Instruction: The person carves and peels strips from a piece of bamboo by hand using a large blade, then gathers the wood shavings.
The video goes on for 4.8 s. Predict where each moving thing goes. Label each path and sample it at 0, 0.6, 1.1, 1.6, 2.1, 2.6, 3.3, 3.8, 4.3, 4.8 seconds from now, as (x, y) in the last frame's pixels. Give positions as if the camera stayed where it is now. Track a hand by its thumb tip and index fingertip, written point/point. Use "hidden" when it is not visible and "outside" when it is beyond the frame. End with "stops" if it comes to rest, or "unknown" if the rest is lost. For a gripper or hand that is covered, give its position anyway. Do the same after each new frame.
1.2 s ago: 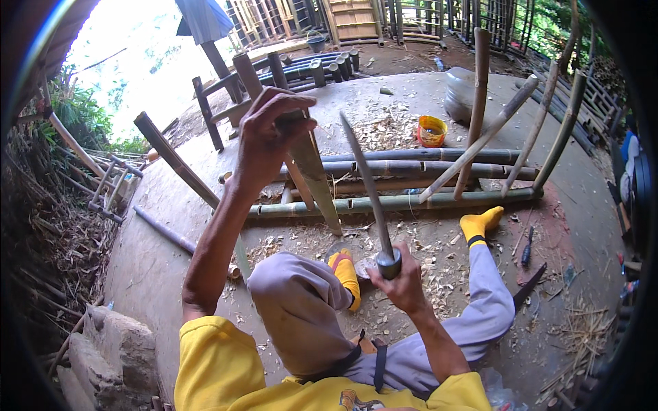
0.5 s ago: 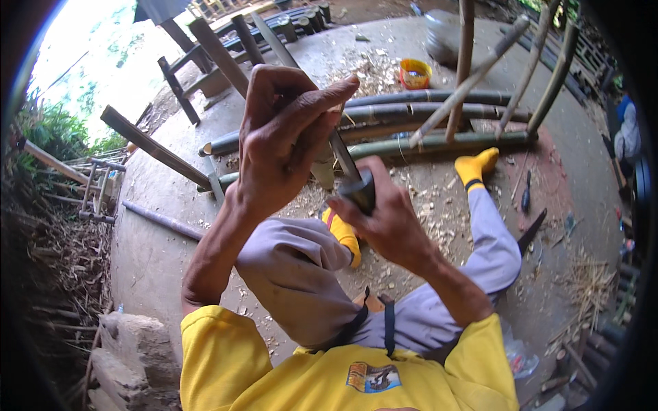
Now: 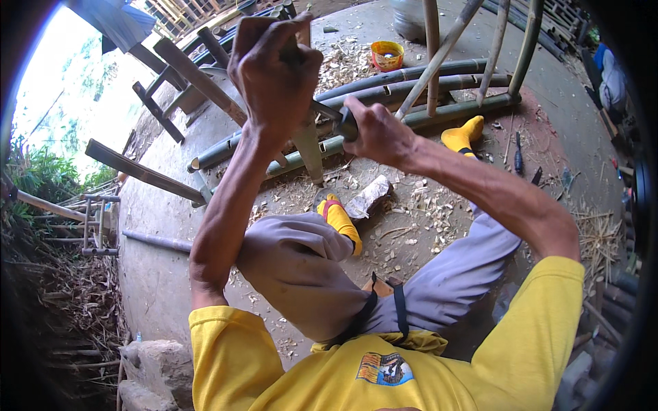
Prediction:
wide green bamboo slat: (305, 134) (301, 124) (274, 120) (281, 121) (273, 111) (343, 114) (325, 131) (307, 136) (317, 134) (331, 122)
machete with dark handle: (324, 110) (325, 147) (308, 147) (324, 185) (356, 175) (373, 176) (366, 198) (353, 188) (379, 191) (387, 197)
thin pale bamboo strip: hidden (313, 70) (287, 91) (314, 103) (323, 106) (362, 105) (311, 131) (343, 146) (348, 114) (340, 139)
left hand: (302, 50)/(308, 20) (290, 48)/(301, 22) (268, 49)/(265, 41) (248, 59)/(259, 59) (239, 56)/(227, 43) (318, 37)/(318, 30) (270, 59)/(277, 62) (230, 67)/(239, 63) (249, 57)/(250, 59) (274, 56)/(278, 59)
right hand: (347, 134)/(351, 113) (337, 177)/(344, 157) (325, 178)/(330, 156) (338, 194)/(340, 181) (357, 209)/(374, 193) (373, 205)/(385, 195) (372, 220)/(379, 205) (371, 221)/(375, 208) (397, 217)/(408, 202) (388, 178)/(391, 171)

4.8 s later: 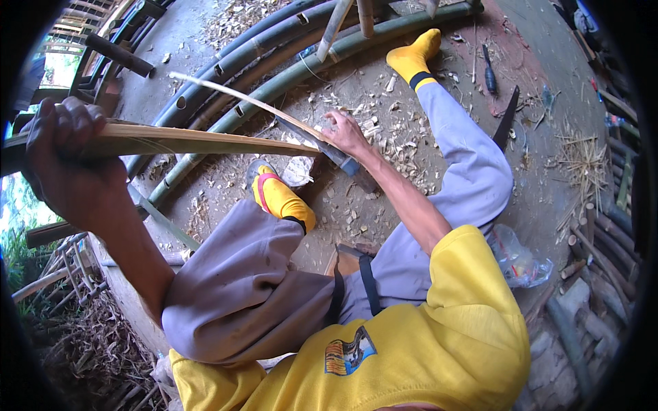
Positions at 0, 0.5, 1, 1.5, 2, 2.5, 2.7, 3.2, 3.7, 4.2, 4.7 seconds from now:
wide green bamboo slat: (175, 141) (194, 136) (188, 138) (159, 139) (156, 182) (141, 233) (150, 225) (191, 198) (193, 182) (191, 184) (182, 180)
machete with dark handle: (329, 150) (329, 150) (329, 150) (317, 147) (307, 129) (254, 119) (258, 140) (270, 157) (295, 143) (270, 144) (277, 144)
thin pale bamboo strip: (252, 101) (261, 110) (582, 164) hidden hidden hidden hidden hidden hidden hidden hidden
left hand: (46, 125)/(55, 119) (55, 111)/(61, 97) (74, 103)/(74, 72) (47, 112)/(55, 93) (45, 169)/(51, 170) (65, 182)/(70, 200) (56, 195)/(67, 220) (45, 236)/(66, 263) (46, 218)/(62, 239) (44, 225)/(45, 235) (50, 208)/(39, 191)
right hand: (323, 129)/(326, 119) (337, 140)/(334, 132) (517, 208)/(520, 202) (359, 175)/(366, 152) (335, 202)/(337, 173) (293, 230)/(296, 189) (294, 212)/(297, 187) (310, 196)/(317, 181) (319, 189)/(322, 174) (306, 201)/(310, 182) (308, 195)/(314, 179)

